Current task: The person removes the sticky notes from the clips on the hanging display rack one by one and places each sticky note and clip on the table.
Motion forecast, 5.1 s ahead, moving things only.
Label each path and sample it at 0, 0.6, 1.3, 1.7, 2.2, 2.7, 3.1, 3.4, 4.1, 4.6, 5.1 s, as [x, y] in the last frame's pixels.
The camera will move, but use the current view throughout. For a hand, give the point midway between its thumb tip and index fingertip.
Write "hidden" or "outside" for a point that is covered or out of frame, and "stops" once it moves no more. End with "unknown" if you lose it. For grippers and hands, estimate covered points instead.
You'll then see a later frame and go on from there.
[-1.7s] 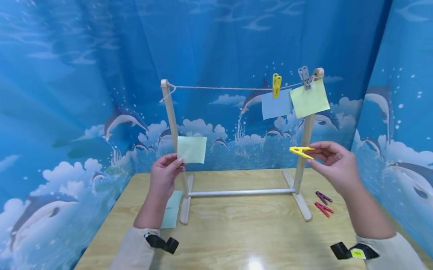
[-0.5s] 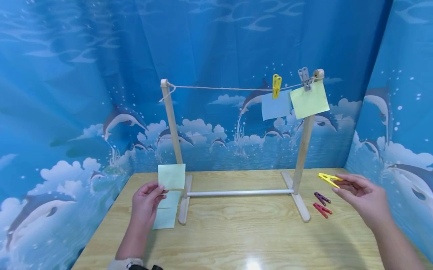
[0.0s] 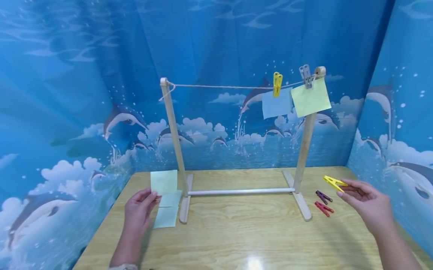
pale green sticky note: [164, 182] [154, 188] [148, 194] [146, 194] [145, 195] [149, 196] [151, 195] [152, 195] stops
yellow plastic clip: [336, 183] [343, 188] [347, 194] [348, 196] [348, 199] [347, 203] [344, 205] [341, 206] stops
left hand: [154, 192] [143, 194] [138, 201] [136, 200] [136, 201] [137, 203] [139, 202] [141, 203] [142, 201] [143, 203] [141, 196]
right hand: [339, 186] [345, 191] [348, 198] [349, 200] [349, 204] [348, 208] [346, 210] [345, 211] [345, 210] [344, 210] [345, 201]

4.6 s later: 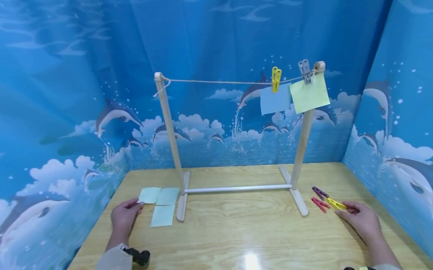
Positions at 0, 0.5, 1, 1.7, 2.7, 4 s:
left hand: [139, 202] [137, 195] [148, 186] [177, 174] [215, 155] [244, 134]
right hand: [340, 206] [341, 197] [335, 185] [325, 165] [312, 132] [300, 93]

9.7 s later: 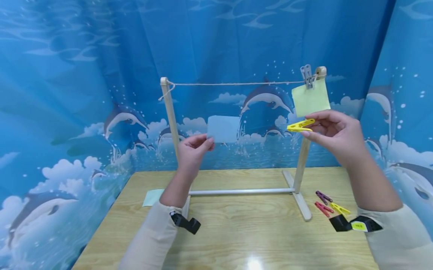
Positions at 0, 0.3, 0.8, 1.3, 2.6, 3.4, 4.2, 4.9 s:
blue sticky note: [223, 129] [215, 134] [205, 141] [195, 151] [163, 175] [153, 194] [144, 212] [145, 215]
yellow plastic clip: [300, 126] [302, 133] [307, 141] [315, 151] [327, 173] [338, 193] [354, 203] [354, 203]
left hand: [212, 137] [204, 141] [195, 148] [184, 158] [154, 185] [141, 203] [129, 220] [130, 222]
right hand: [305, 124] [306, 131] [313, 141] [320, 151] [332, 172] [340, 196] [356, 206] [355, 205]

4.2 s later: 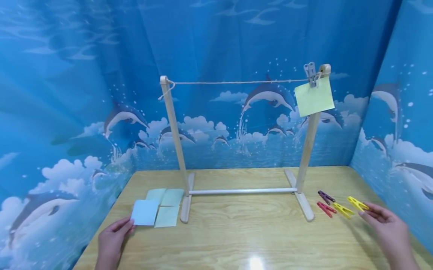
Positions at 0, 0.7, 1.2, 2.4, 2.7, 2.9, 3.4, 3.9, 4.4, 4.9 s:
left hand: [130, 220] [131, 222] [132, 222] [133, 218] [141, 211] [146, 205] [154, 198] [168, 191] [189, 182] [215, 170]
right hand: [359, 206] [359, 206] [358, 210] [363, 207] [360, 199] [356, 195] [349, 188] [346, 176] [340, 161] [336, 134]

